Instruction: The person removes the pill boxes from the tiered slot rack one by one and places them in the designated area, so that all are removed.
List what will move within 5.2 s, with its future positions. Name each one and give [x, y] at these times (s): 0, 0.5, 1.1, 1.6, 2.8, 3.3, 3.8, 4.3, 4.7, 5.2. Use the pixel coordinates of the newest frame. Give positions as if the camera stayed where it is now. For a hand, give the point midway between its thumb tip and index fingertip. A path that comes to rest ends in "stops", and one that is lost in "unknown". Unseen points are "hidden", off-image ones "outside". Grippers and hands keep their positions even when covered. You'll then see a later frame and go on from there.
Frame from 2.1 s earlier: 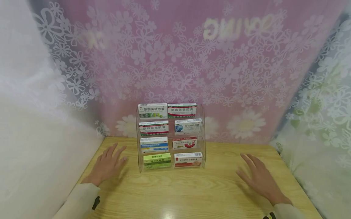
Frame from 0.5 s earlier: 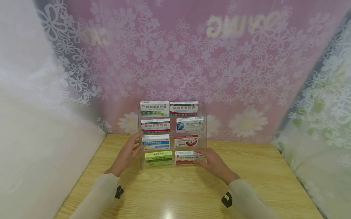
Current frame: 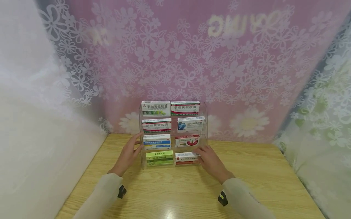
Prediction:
red and white pill box: [189, 158] [187, 152] [180, 179] stops
lime green pill box: [160, 158] [160, 158] [160, 158] [160, 158] [157, 158] [159, 157] [175, 155] [204, 162] [213, 178] [211, 181]
right hand: [198, 155] [199, 148] [190, 169] [190, 171] [170, 155] [172, 152] [189, 149] [218, 155] [225, 168] [223, 172]

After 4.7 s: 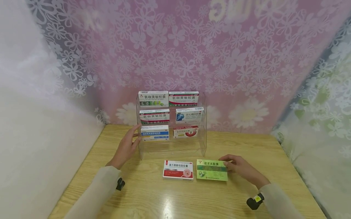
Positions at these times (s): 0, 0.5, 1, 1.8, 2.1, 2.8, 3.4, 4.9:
lime green pill box: [212, 170] [209, 173] [208, 172] [204, 173] stops
white pill box with red swirl: [185, 131] [185, 131] [185, 131] [185, 131] [185, 131] [182, 131] [209, 135] [235, 173]
right hand: [224, 160] [221, 164] [220, 164] [214, 127] [199, 123] [191, 130] [219, 132] [241, 166]

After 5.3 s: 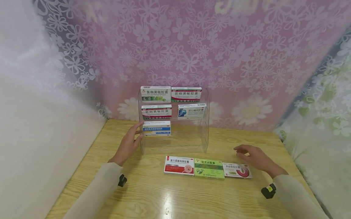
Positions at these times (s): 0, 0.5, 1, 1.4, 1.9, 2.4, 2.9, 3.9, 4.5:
white pill box with blue and yellow stripes: [157, 128] [157, 128] [157, 128] [156, 129] [168, 125] [182, 158] [179, 184] stops
right hand: [237, 152] [202, 128] [173, 125] [169, 125] [183, 122] [197, 152] [195, 174] [190, 188] [189, 186]

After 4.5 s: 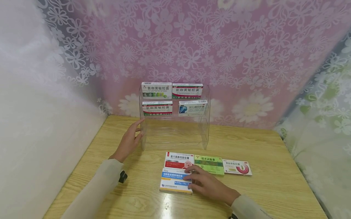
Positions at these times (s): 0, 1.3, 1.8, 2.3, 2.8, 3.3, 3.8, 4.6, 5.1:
white pill box with blue head picture: [192, 108] [192, 108] [191, 106] [203, 113] [214, 163] [210, 184] stops
right hand: [189, 182] [200, 104] [201, 101] [217, 110] [224, 156] [216, 174] [216, 171] [206, 105] [201, 88]

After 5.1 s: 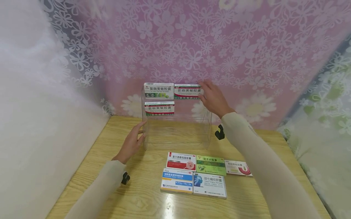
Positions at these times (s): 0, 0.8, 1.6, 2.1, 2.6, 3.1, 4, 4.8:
white pill box with red and green bands: [189, 91] [211, 90] [247, 174] [247, 187] [245, 187] [250, 195] stops
white pill box with red and green bands: [160, 108] [160, 108] [160, 108] [160, 108] [160, 108] [160, 108] [160, 108] [163, 102]
right hand: [203, 89] [229, 89] [260, 167] [260, 179] [258, 176] [245, 148] [182, 107] [180, 101]

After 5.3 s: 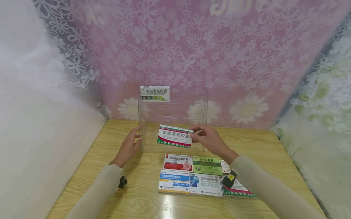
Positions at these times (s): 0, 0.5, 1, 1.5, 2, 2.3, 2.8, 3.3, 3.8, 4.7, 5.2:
white pill box with red and green bands: [175, 137] [179, 180] [175, 205] [174, 205] stops
white pill box with green picture strip: [155, 94] [155, 94] [155, 94] [155, 94] [155, 94] [155, 94] [155, 94] [155, 93] [155, 89] [195, 154] [205, 201]
right hand: [192, 133] [198, 172] [192, 194] [187, 202] [186, 198] [186, 158] [177, 100] [167, 93] [170, 87] [210, 149] [219, 189]

